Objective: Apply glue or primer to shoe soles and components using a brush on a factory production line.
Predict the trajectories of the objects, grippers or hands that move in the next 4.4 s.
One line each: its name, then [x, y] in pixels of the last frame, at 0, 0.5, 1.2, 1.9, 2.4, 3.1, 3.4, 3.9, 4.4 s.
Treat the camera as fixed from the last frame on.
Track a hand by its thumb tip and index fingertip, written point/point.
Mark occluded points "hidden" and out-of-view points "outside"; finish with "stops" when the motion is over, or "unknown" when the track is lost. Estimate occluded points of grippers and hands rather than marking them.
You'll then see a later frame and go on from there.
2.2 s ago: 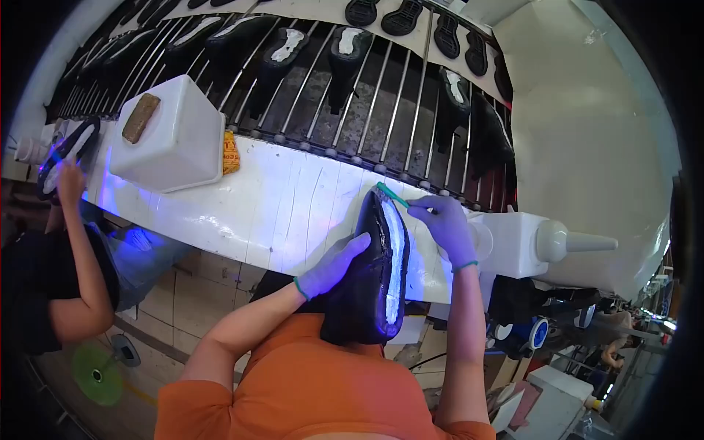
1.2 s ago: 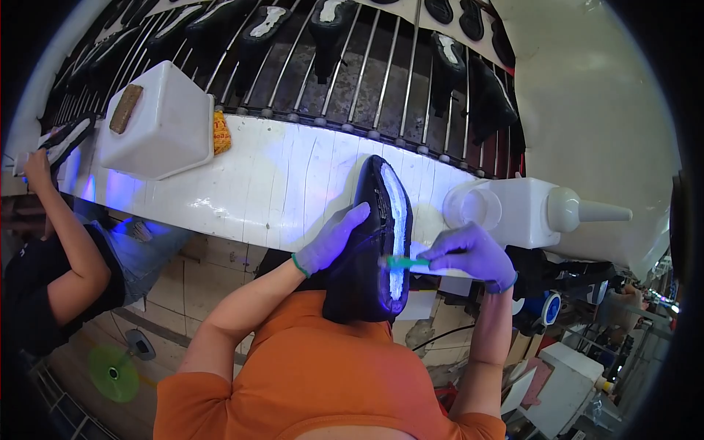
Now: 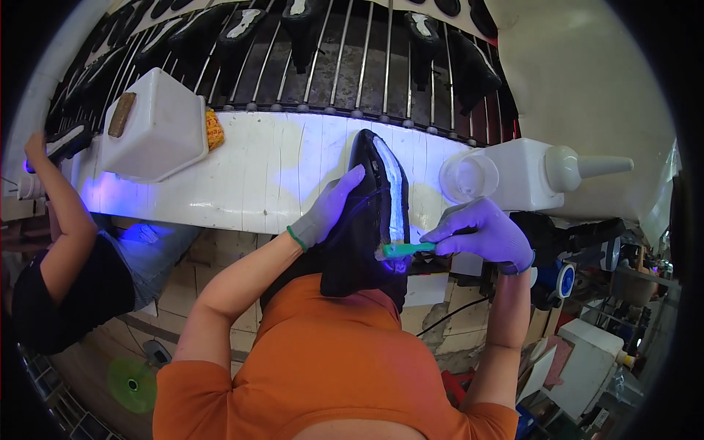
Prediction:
green glue brush: [418, 249] [418, 242] [423, 233] [421, 210] [425, 213] [462, 196] [437, 201] stops
black ankle boot without sole: [368, 220] [360, 238] [352, 254] [348, 229] [353, 236] [352, 161] stops
left hand: [359, 168]/[381, 183] [386, 178]/[405, 196] [399, 285]/[395, 292] [389, 175]/[403, 180] [376, 172]/[394, 186] [350, 98]/[323, 81] [34, 185]/outside unknown
right hand: [438, 254]/[428, 239] [442, 241]/[427, 224] [447, 226]/[423, 210] [444, 218]/[426, 194] [445, 219]/[431, 196] [452, 206]/[452, 199] [434, 211]/[420, 216] [431, 215]/[420, 217] [430, 215]/[419, 217]

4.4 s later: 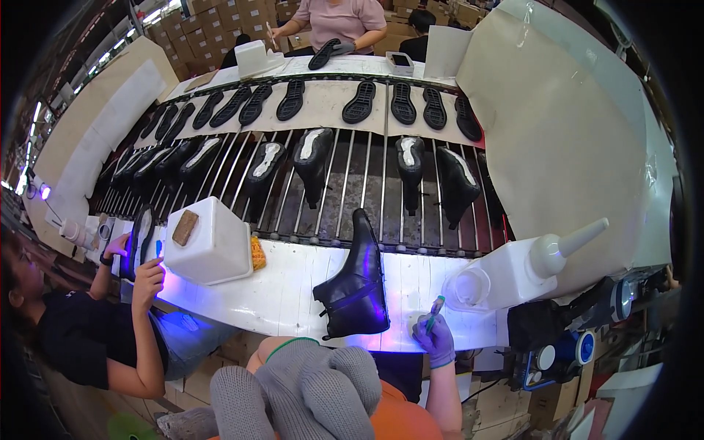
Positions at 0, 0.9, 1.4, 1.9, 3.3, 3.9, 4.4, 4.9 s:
green glue brush: [433, 313] [436, 313] [443, 309] [446, 305] [438, 310] [440, 308] [445, 229] [468, 178]
black ankle boot without sole: [356, 284] [356, 284] [356, 284] [356, 284] [333, 268] [355, 169] stops
left hand: outside outside outside/[406, 428] [398, 432]/[471, 354] [325, 297]/[337, 275] [352, 194]/[319, 190] [368, 259]/[363, 245] [373, 257]/[370, 246]
right hand: [430, 323]/[421, 325] [431, 323]/[424, 327] [436, 324]/[434, 324] [436, 313]/[434, 312] [436, 316]/[425, 322] [440, 316]/[427, 320] [430, 247]/[426, 246] [451, 185]/[471, 176]

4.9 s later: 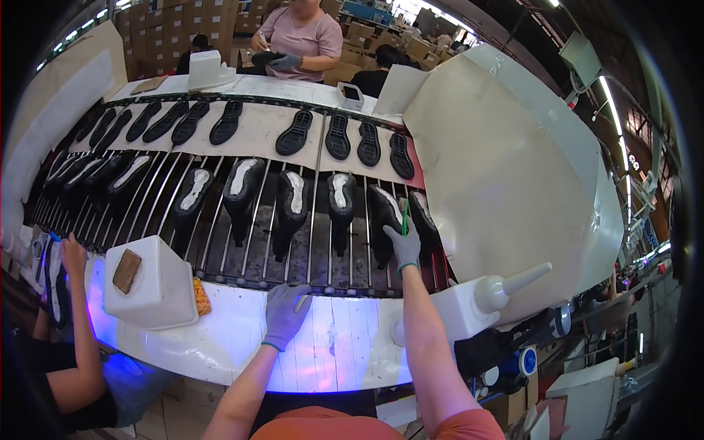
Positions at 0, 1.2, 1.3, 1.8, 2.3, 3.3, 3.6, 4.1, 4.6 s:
green glue brush: [405, 218] [427, 335] [424, 335] [421, 332] [447, 323] [369, 363] [377, 329] [374, 345] [371, 396]
black ankle boot without sole: [385, 220] [285, 361] [291, 361] [268, 361] [330, 373] [342, 375] [343, 374] [347, 376] [349, 379]
left hand: [309, 300]/[306, 289] [319, 368]/[306, 344] [313, 370]/[307, 347] [293, 369]/[276, 345] [299, 356]/[334, 351] [353, 376]/[324, 371] [350, 378]/[330, 371] [353, 373]/[334, 366] [355, 377]/[347, 361]
right hand: [387, 225]/[407, 216] [433, 348]/[436, 342] [430, 346]/[435, 342] [429, 345]/[428, 346] [441, 340]/[432, 332] [377, 373]/[379, 369] [386, 342]/[390, 342] [386, 357]/[387, 357] [381, 404]/[381, 391]

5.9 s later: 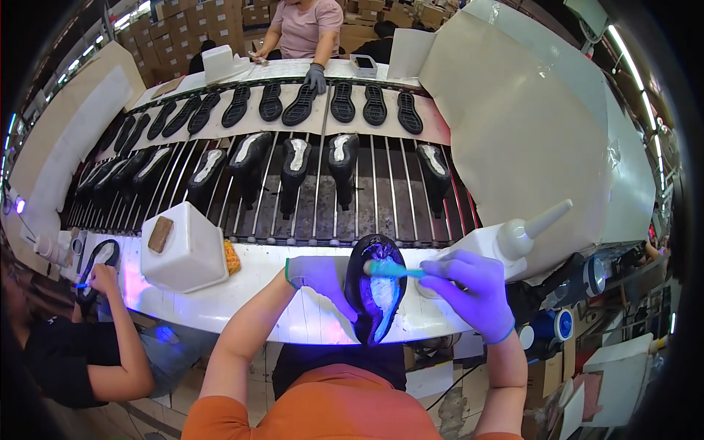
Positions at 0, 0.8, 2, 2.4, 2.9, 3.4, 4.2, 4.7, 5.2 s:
green glue brush: [403, 272] [392, 295] [450, 281] [404, 341] [396, 311] [386, 285] [393, 292] [403, 338] [402, 332]
black ankle boot without sole: [375, 289] [377, 275] [368, 329] stops
left hand: [352, 322]/[381, 291] [355, 306]/[374, 275] [351, 296]/[370, 303] [356, 297]/[371, 301] [356, 296]/[374, 299] stops
right hand: [428, 284]/[429, 267] [423, 295]/[423, 283] [450, 294]/[442, 286] [418, 347]/[409, 333] [411, 318]/[407, 307] [400, 294]/[398, 285] [410, 297]/[404, 290] [420, 340]/[411, 332] [418, 336]/[410, 327]

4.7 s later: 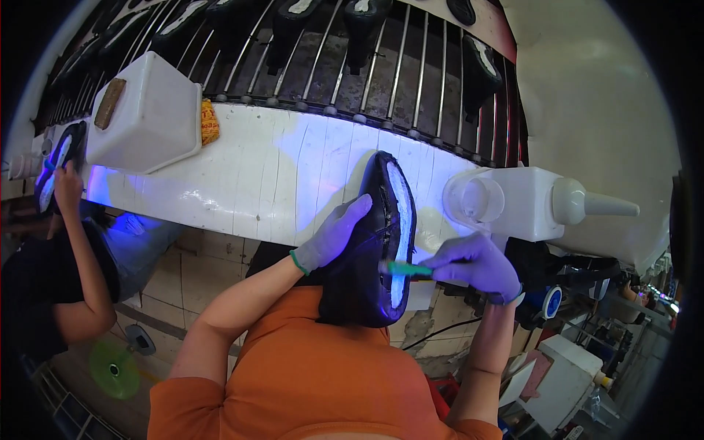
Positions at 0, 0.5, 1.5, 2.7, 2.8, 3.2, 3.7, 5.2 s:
green glue brush: [416, 269] [417, 261] [428, 298] [432, 290] [453, 267] [482, 220] [474, 223] [466, 242]
black ankle boot without sole: [372, 243] [372, 246] [371, 265] [345, 315] [350, 299] [361, 164] [353, 154] [431, 175]
left hand: [367, 196]/[388, 207] [373, 193]/[393, 207] [397, 195]/[410, 212] [390, 303]/[409, 309] [388, 280]/[409, 293] [325, 101]/[366, 107] [315, 92]/[359, 101] [370, 157]/[382, 141]
right hand: [436, 279]/[428, 265] [436, 273]/[429, 257] [453, 302]/[441, 281] [458, 275]/[441, 264] [469, 267]/[455, 260] [477, 238]/[462, 223] [469, 238]/[456, 230] [400, 234]/[429, 205]

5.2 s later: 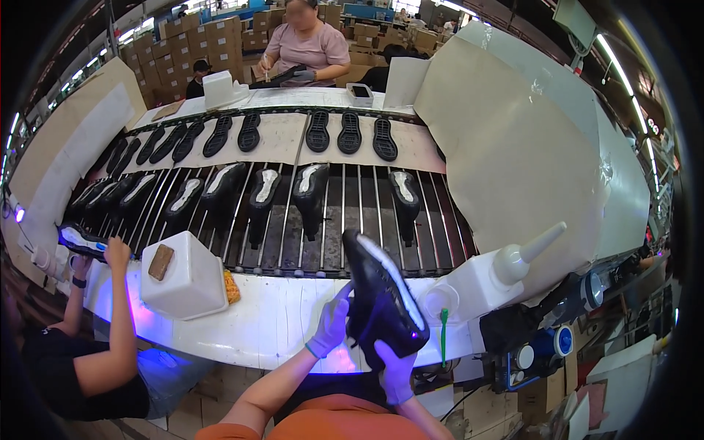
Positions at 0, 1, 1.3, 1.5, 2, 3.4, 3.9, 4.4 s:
black ankle boot without sole: [383, 299] [359, 202] stops
left hand: [344, 300]/[353, 286] [345, 277]/[344, 274] [346, 283]/[345, 277] [346, 283]/[346, 277] [347, 283]/[347, 277] [346, 282]/[344, 276] [351, 285]/[349, 277] [352, 285]/[350, 278]
right hand: [375, 344]/[394, 319] [343, 288]/[343, 278] [345, 290]/[344, 285] [345, 290]/[345, 285] [346, 290]/[345, 284] [345, 290]/[345, 281] [346, 291]/[346, 283] [348, 290]/[347, 287]

